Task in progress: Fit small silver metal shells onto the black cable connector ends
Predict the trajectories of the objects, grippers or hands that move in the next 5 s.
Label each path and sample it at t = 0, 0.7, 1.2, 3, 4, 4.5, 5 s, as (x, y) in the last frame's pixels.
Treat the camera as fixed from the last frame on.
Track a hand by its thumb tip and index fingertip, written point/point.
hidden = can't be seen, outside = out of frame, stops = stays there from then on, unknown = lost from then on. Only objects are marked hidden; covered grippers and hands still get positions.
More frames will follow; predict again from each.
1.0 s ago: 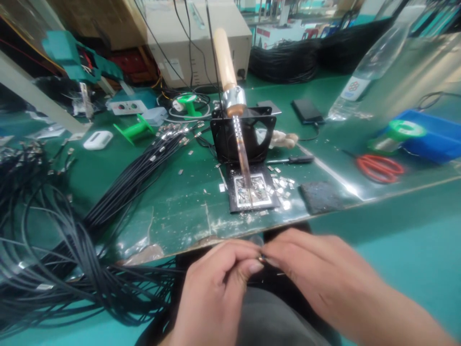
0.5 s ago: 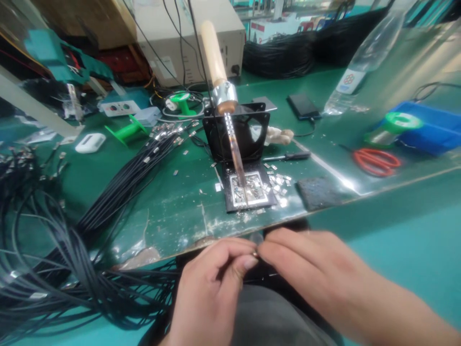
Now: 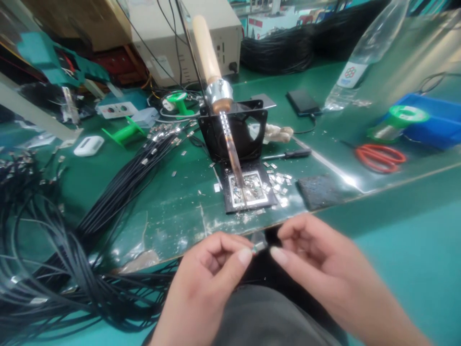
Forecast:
black cable with silver connector end: (258, 247) (266, 254) (263, 257) (252, 223) (250, 212) (249, 209) (249, 208)
left hand: (250, 247)/(249, 262) (258, 250)/(253, 270) (257, 253)/(256, 271) (245, 224)/(241, 238) (244, 213)/(244, 225) (243, 214)/(242, 224) (242, 212)/(241, 222)
right hand: (271, 246)/(276, 246) (283, 247)/(287, 265) (267, 246)/(280, 274) unknown

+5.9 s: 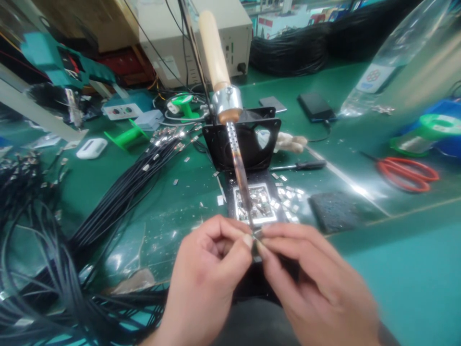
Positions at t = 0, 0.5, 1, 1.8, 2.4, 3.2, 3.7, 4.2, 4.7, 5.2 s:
black cable with silver connector end: (256, 234) (258, 232) (258, 230) (258, 234) (259, 231) (259, 231) (259, 232) (258, 232) (258, 233) (265, 258)
left hand: (250, 236)/(247, 252) (250, 233)/(249, 249) (249, 233)/(248, 249) (250, 236)/(247, 251) (251, 235)/(249, 249) (251, 233)/(249, 247) (250, 233)/(249, 248) (250, 234)/(249, 246) (250, 235)/(247, 248) (256, 255)/(253, 271)
right hand: (269, 244)/(259, 247) (272, 243)/(261, 248) (272, 242)/(262, 245) (271, 245)/(261, 248) (272, 241)/(262, 244) (270, 241)/(259, 242) (269, 242)/(257, 243) (270, 241)/(259, 242) (269, 243)/(257, 245) (282, 255)/(279, 269)

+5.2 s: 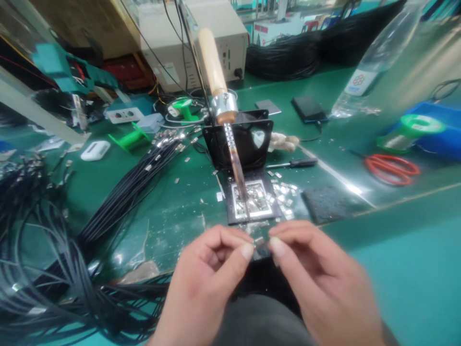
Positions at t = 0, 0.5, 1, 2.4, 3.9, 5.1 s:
black cable with silver connector end: (260, 244) (265, 265) (264, 273) (282, 313) (282, 295) (271, 288)
left hand: (252, 242)/(250, 256) (259, 266)/(259, 273) (257, 269)/(255, 290) (253, 292)/(276, 310) (266, 305)/(286, 315) (253, 292)/(270, 298)
right hand: (274, 241)/(272, 252) (274, 255)/(274, 271) (274, 263)/(277, 283) (275, 292)/(270, 303) (293, 295)/(306, 326) (279, 275)/(282, 294)

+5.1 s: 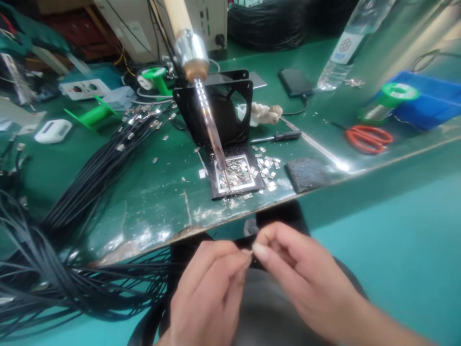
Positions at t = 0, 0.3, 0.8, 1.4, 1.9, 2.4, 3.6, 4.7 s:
black cable with silver connector end: (251, 253) (251, 247) (251, 249) (251, 249) (250, 247) (250, 247) (253, 236) (257, 234)
left hand: (235, 259)/(250, 262) (233, 252)/(241, 259) (246, 249)/(249, 259) (250, 246)/(245, 263) (249, 245)/(241, 262) (249, 245)/(242, 262) (243, 237)/(251, 245) (254, 240)/(260, 257)
right hand: (259, 241)/(262, 257) (258, 238)/(258, 258) (258, 241)/(261, 267) (256, 242)/(258, 266) (257, 240)/(259, 265) (257, 240)/(259, 265) (272, 237)/(252, 233) (266, 230)/(264, 247)

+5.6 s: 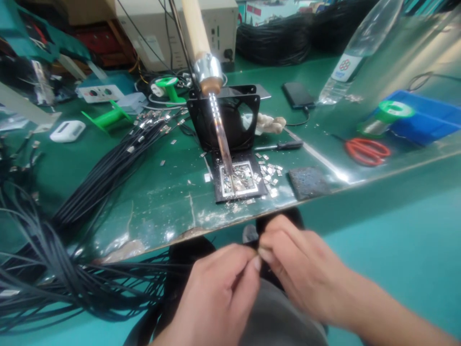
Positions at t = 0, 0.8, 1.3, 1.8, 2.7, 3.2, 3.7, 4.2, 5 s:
black cable with silver connector end: (258, 253) (260, 248) (261, 250) (261, 249) (250, 226) (246, 218) (241, 211) (240, 202) (239, 199)
thin silver solder wire: hidden hidden hidden hidden hidden hidden (267, 247) (242, 211) (240, 203)
left hand: (258, 258)/(252, 291) (256, 247)/(253, 260) (255, 246)/(254, 259) (258, 247)/(254, 260) (245, 227)/(240, 241) (241, 219)/(233, 232) (237, 208)/(231, 222) (238, 204)/(230, 217) (237, 201)/(227, 213)
right hand: (272, 248)/(263, 259) (265, 240)/(268, 264) stops

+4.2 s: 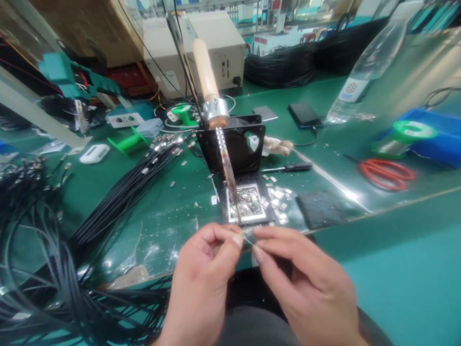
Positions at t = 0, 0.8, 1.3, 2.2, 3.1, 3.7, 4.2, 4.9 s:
thin silver solder wire: (249, 242) (247, 234) (247, 233) (247, 232) hidden hidden hidden hidden
left hand: (245, 234)/(237, 247) (244, 230)/(234, 243) (242, 227)/(234, 240) (243, 226)/(235, 239) (242, 225)/(236, 237) (244, 228)/(239, 236) (247, 229)/(237, 241) (246, 227)/(236, 239)
right hand: (263, 248)/(255, 253) (260, 242)/(249, 244) (259, 238)/(249, 242) (258, 235)/(248, 238) (256, 223)/(254, 230) (249, 221)/(252, 230) (249, 222)/(252, 231) (250, 223)/(251, 234)

